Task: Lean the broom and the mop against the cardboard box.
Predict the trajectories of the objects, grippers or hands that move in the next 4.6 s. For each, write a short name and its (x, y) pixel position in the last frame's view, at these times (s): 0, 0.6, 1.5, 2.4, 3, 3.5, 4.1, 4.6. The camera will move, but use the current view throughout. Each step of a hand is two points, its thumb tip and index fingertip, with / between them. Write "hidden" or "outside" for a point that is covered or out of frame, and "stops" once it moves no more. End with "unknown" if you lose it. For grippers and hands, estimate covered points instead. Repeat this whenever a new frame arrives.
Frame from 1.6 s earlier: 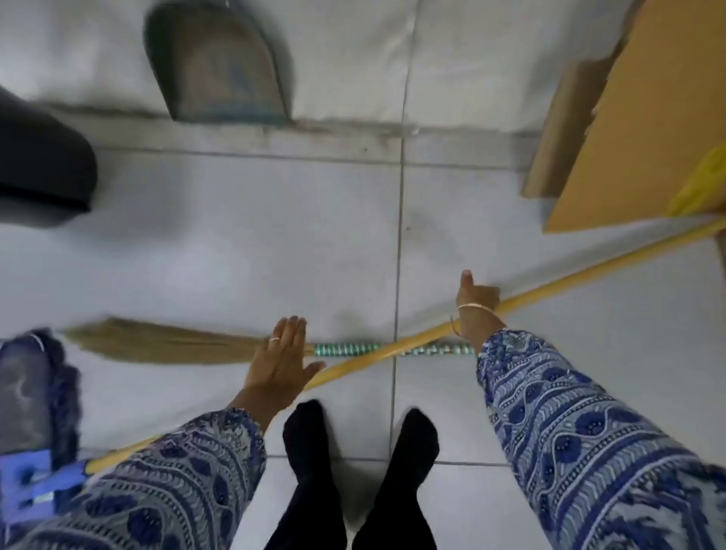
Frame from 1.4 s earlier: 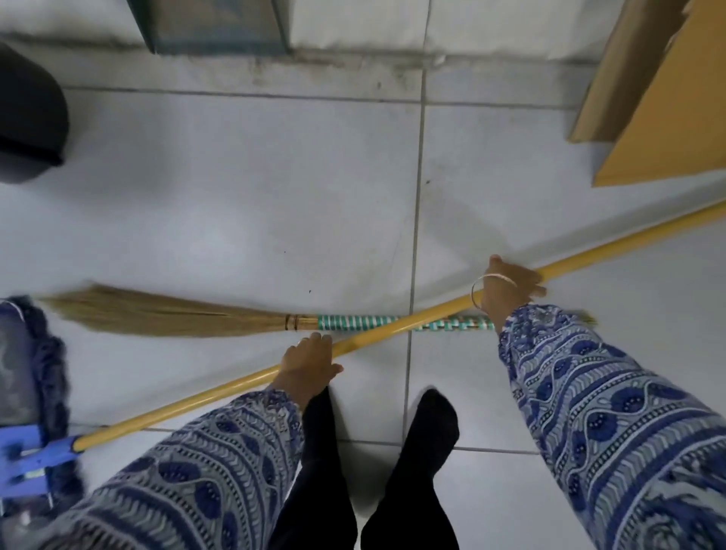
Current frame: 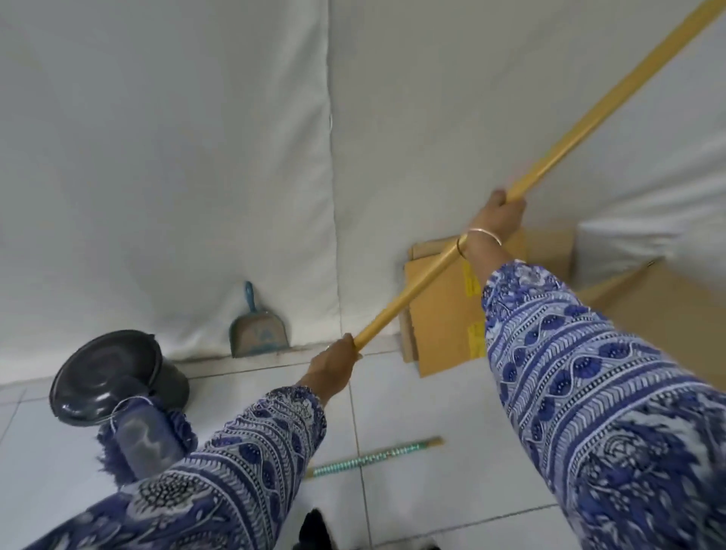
blue flat mop with yellow handle: (417, 286) (650, 187) (691, 175) (650, 188) (643, 184) (640, 179) (665, 168) (673, 209)
left hand: (358, 349)/(354, 355) (563, 272)/(558, 277) (668, 240)/(661, 241) (642, 239)/(631, 242) (649, 212)/(636, 215) (651, 207)/(638, 212) (640, 202)/(637, 215) (566, 229)/(569, 250)
right hand: (504, 197)/(499, 207) outside outside (715, 117)/(719, 119) (693, 126)/(683, 129) (692, 127)/(680, 128) (710, 108)/(692, 114) outside

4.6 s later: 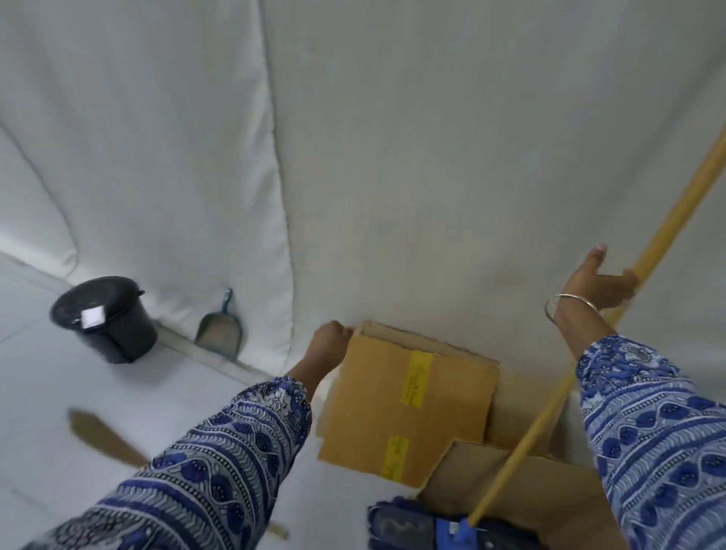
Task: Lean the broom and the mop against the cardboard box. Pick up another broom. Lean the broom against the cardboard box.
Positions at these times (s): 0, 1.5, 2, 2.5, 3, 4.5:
blue flat mop with yellow handle: (564, 389) hidden (328, 454) stops
grass broom with green striped handle: (142, 460) (158, 498) (164, 467) (206, 395) (359, 436) (602, 503)
left hand: (350, 324)/(343, 347) (171, 489)/(187, 479) (182, 439)/(192, 438) (207, 374)/(214, 375) (382, 449)/(389, 441) (633, 500)/(623, 502)
right hand: (603, 249)/(627, 274) (217, 506)/(225, 514) (239, 439)/(246, 449) (283, 371)/(282, 371) (488, 460)/(489, 461) (666, 454)/(672, 451)

